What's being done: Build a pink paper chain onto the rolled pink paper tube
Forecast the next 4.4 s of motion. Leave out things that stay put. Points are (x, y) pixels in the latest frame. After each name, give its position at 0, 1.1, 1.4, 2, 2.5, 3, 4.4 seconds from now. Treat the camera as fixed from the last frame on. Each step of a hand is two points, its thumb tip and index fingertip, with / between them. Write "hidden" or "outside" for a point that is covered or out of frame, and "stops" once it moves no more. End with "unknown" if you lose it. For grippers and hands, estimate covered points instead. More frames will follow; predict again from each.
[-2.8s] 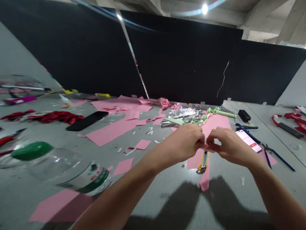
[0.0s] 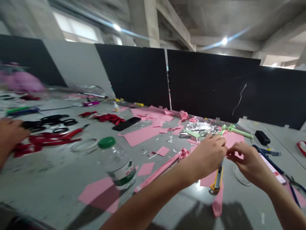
thin rolled pink paper tube: (227, 154) (228, 152) (223, 153) (224, 143) (221, 133) (221, 138) (214, 139)
left hand: (221, 152)/(222, 155) (225, 148)/(223, 151) (221, 150)/(218, 154) (230, 151)/(230, 153) (235, 147)/(227, 150) (229, 137)/(225, 142) (201, 114)/(203, 121)
right hand: (228, 154)/(226, 157) (228, 153)/(227, 157) (226, 155)/(224, 158) (230, 157)/(233, 161) (222, 153)/(223, 155) (226, 159)/(225, 161) (226, 161)/(228, 166)

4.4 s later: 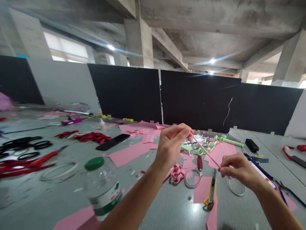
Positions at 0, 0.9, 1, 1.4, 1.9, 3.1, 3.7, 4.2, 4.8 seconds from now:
thin rolled pink paper tube: (205, 151) (214, 132) (213, 137) (207, 175) (202, 177) (203, 180) (199, 177) (198, 178) (202, 177)
left hand: (191, 129)/(193, 135) (209, 140)/(208, 138) (220, 157)/(220, 159) (217, 194)/(215, 200) (213, 202)/(211, 207) (214, 200)/(211, 208) (212, 204)/(208, 206) (214, 204)/(211, 208) (216, 204)/(213, 212)
right hand: (217, 171)/(220, 177) (221, 159)/(222, 165) (219, 163)/(221, 168) (211, 200)/(212, 208) (210, 206)/(207, 214) (239, 214)/(242, 221) (212, 217)/(214, 222) (211, 210)/(222, 210) (215, 210)/(221, 208)

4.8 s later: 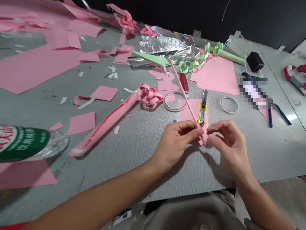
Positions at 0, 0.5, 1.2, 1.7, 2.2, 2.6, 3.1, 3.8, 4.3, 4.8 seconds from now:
thin rolled pink paper tube: (187, 101) (187, 98) (189, 98) (180, 95) (196, 93) (196, 99) (200, 102) (195, 102) (204, 98) (205, 102)
left hand: (208, 130)/(204, 136) (207, 131)/(203, 136) (210, 134)/(205, 139) (205, 133)/(204, 137) (209, 134)/(204, 138) (212, 136)/(204, 142) (208, 132)/(204, 138) (202, 140)/(202, 140) (206, 133)/(209, 134) (207, 136)/(207, 140)
right hand: (207, 135)/(214, 132) (201, 140)/(204, 143) (201, 138)/(205, 134) (205, 139)/(200, 142) (202, 141)/(199, 144) (202, 142)/(200, 148) (197, 144)/(195, 148) (193, 145)/(194, 142) (205, 141)/(202, 138) (204, 141)/(200, 142)

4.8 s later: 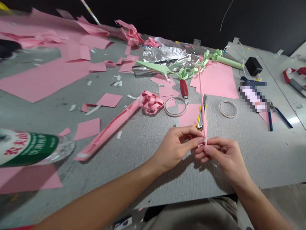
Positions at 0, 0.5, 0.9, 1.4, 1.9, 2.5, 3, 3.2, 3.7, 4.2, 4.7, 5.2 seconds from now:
thin rolled pink paper tube: (203, 107) (196, 109) (195, 108) (201, 106) (203, 106) (203, 114) (198, 109) (201, 111) (184, 102) (188, 104) (186, 106) (185, 106)
left hand: (205, 140)/(205, 144) (207, 139)/(205, 147) (206, 141)/(205, 147) (205, 145)/(204, 151) (205, 146)/(204, 151) (210, 150)/(207, 154) (206, 147)/(207, 151) (206, 147)/(208, 151) (207, 148)/(210, 146) (204, 148)/(209, 151) (203, 148)/(207, 152) (203, 149)/(206, 152)
right hand: (202, 146)/(198, 146) (203, 145)/(199, 146) (205, 145)/(200, 148) (207, 146)/(200, 151) (206, 148)/(201, 153) (209, 147)/(210, 154) (207, 151)/(207, 152) (208, 151)/(206, 155) (209, 149)/(208, 152) (210, 148)/(208, 151) stops

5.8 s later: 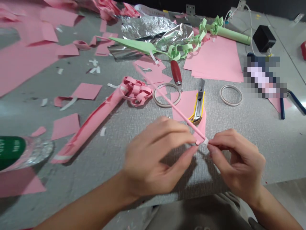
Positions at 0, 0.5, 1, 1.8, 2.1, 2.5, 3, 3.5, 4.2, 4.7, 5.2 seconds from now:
thin rolled pink paper tube: (172, 105) (213, 144) (205, 181) (206, 180) (203, 173) (203, 172) (202, 171) (200, 170) (198, 172) (199, 175) (199, 180)
left hand: (194, 143)/(203, 146) (202, 147)/(208, 154) (202, 152)/(208, 163) (203, 152)/(207, 162) (202, 150)/(207, 161) (205, 154)/(204, 166) (207, 156)/(202, 164) (206, 154)/(202, 164) (207, 157)/(200, 160) (201, 152)/(207, 162) (200, 151)/(205, 161)
right hand: (211, 145)/(206, 149) (209, 149)/(210, 141) (206, 156)/(211, 161) (200, 158)/(210, 159) (201, 158)/(209, 161) (201, 158)/(205, 163) (198, 156)/(198, 162) (197, 157)/(199, 160) (197, 155)/(201, 160) (199, 157)/(206, 158) (198, 158)/(206, 158)

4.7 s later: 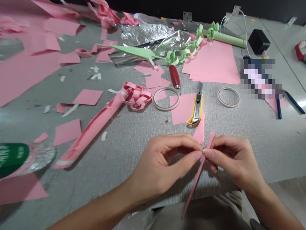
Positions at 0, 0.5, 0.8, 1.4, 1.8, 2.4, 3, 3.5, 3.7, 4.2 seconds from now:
left hand: (199, 153)/(206, 162) (199, 152)/(204, 161) (199, 151)/(203, 161) (201, 151)/(204, 160) (200, 150)/(203, 159) (199, 150)/(203, 160) (205, 156)/(207, 166) (210, 159)/(210, 163) (210, 159)/(212, 163) (208, 158)/(210, 165)
right hand: (198, 158)/(204, 158) (197, 159)/(205, 159) (197, 159)/(204, 159) (198, 157)/(206, 160) (197, 156)/(206, 160) (197, 156)/(203, 161) (204, 146)/(205, 158) (213, 147)/(208, 154) (208, 150)/(205, 156) (206, 149)/(206, 155)

